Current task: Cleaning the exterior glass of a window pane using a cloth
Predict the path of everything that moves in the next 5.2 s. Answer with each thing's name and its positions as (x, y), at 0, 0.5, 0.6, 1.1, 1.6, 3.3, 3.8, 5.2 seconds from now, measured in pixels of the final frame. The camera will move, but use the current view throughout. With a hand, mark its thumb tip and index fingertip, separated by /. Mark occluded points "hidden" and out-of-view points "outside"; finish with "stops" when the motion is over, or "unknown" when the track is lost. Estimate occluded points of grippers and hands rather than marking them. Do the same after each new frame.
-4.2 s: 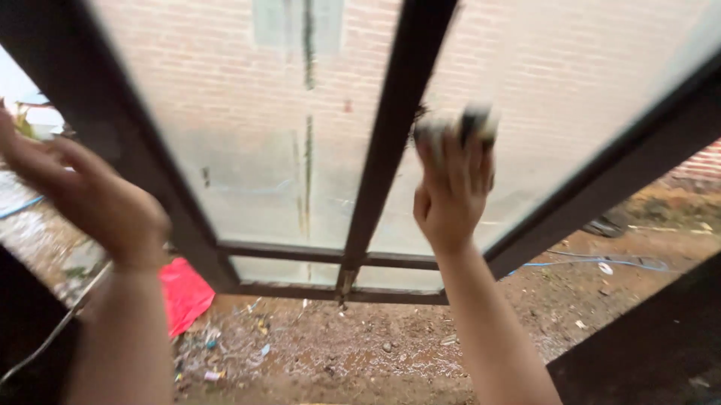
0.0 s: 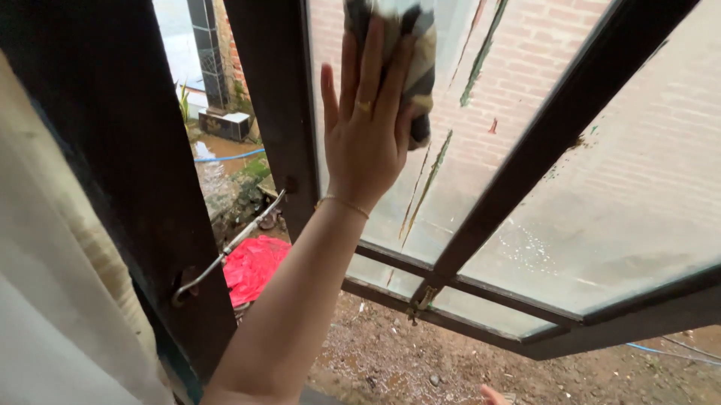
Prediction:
gray and cream patterned cloth: (397, 68) (357, 211) (377, 167) (415, 226) (500, 97) (427, 204) (415, 218) (354, 170)
left hand: (413, 97)/(409, 44) (376, 216)/(351, 192) (402, 181)/(386, 147) (419, 225)/(438, 210) (510, 140)/(515, 88) (440, 220)/(447, 192) (375, 255)/(352, 224) (330, 370)/(334, 358)

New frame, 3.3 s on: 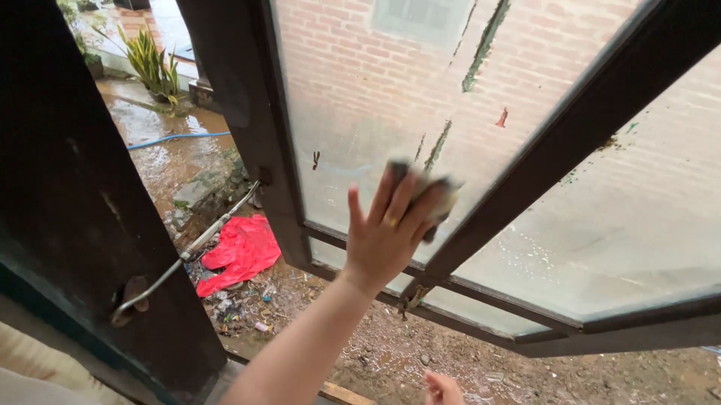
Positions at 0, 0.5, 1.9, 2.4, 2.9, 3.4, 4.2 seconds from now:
gray and cream patterned cloth: (421, 198) (408, 214) (339, 161) (351, 192) (345, 188) (418, 145) (375, 181)
left hand: (435, 215)/(444, 186) (363, 252)/(335, 223) (318, 359)/(323, 347) (311, 373)/(319, 354) (314, 362)/(322, 365) (310, 370)/(321, 358) (317, 372)/(324, 361)
right hand: (428, 382)/(423, 378) (370, 234)/(377, 207) (330, 185)/(301, 160) (341, 216)/(316, 195) (328, 203)/(305, 177) (384, 177)/(371, 118) (353, 207)/(338, 181)

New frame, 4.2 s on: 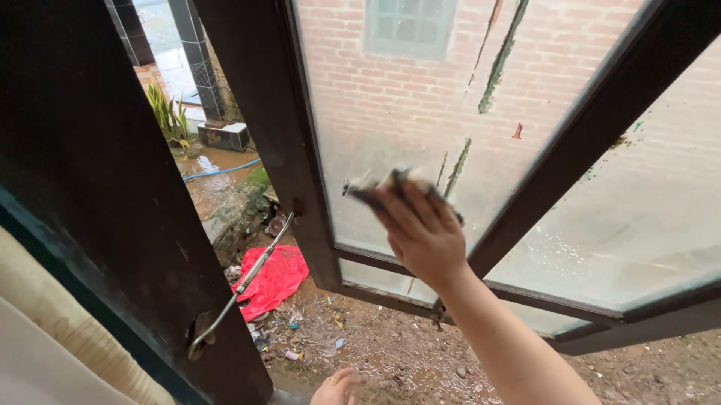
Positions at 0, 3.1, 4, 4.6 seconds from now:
gray and cream patterned cloth: (402, 197) (515, 246) (521, 292) (503, 297)
left hand: (359, 391)/(364, 380) (355, 401)/(358, 386) (342, 392)/(349, 386) (345, 389)/(350, 383)
right hand: (385, 224)/(368, 201) (488, 265)/(494, 249) (515, 289)/(509, 278) (490, 311)/(481, 301)

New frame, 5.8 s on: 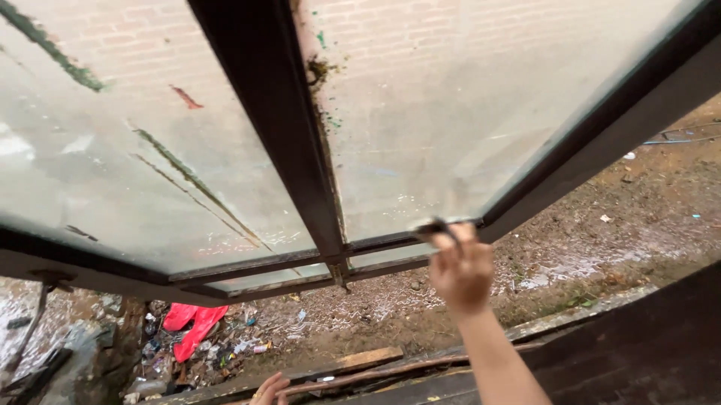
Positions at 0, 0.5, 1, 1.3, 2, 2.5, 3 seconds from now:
gray and cream patterned cloth: (443, 231) (370, 241) (361, 244) (377, 241) (374, 239) (383, 236) (401, 235)
right hand: (446, 241)/(439, 228) (363, 265)/(354, 246) (352, 259)/(352, 249) (370, 253)/(376, 244) (377, 248)/(375, 237) (390, 244)/(385, 236) (396, 246)/(400, 235)

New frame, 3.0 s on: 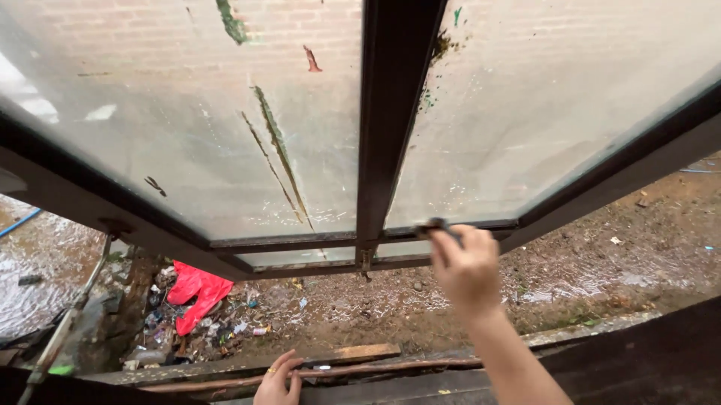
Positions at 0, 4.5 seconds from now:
gray and cream patterned cloth: (437, 231) (495, 78)
right hand: (431, 241)/(436, 231) (478, 109)/(465, 60)

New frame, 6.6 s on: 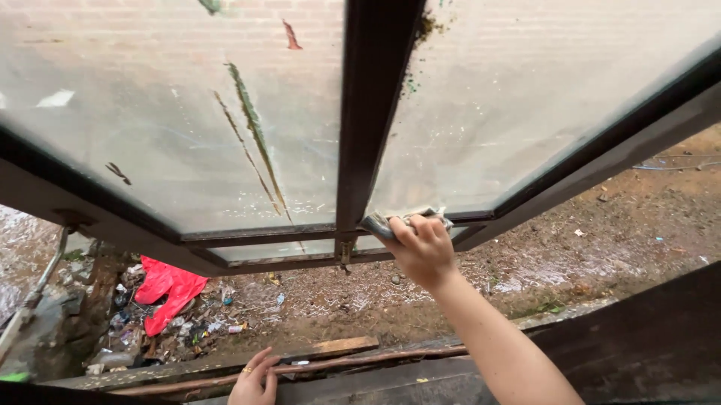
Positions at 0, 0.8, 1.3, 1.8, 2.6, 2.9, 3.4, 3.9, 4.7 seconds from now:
gray and cream patterned cloth: (401, 225) (364, 231) (228, 152) (166, 200) (239, 247) (269, 240) (195, 247) (222, 252) (312, 237)
left hand: (274, 366)/(282, 359) (272, 370)/(279, 361) (271, 373)/(281, 362) (272, 373)/(282, 363) (265, 363)/(263, 338) (295, 287)/(272, 250) (236, 316)/(210, 274) (268, 254)/(208, 240) (317, 252)/(329, 237)
right hand: (392, 231)/(379, 226) (350, 258)/(348, 238) (238, 119)/(223, 109) (151, 211)/(113, 184) (255, 259)/(208, 252) (282, 254)/(278, 241) (218, 262)/(195, 249) (296, 289)/(278, 261) (552, 206)/(582, 206)

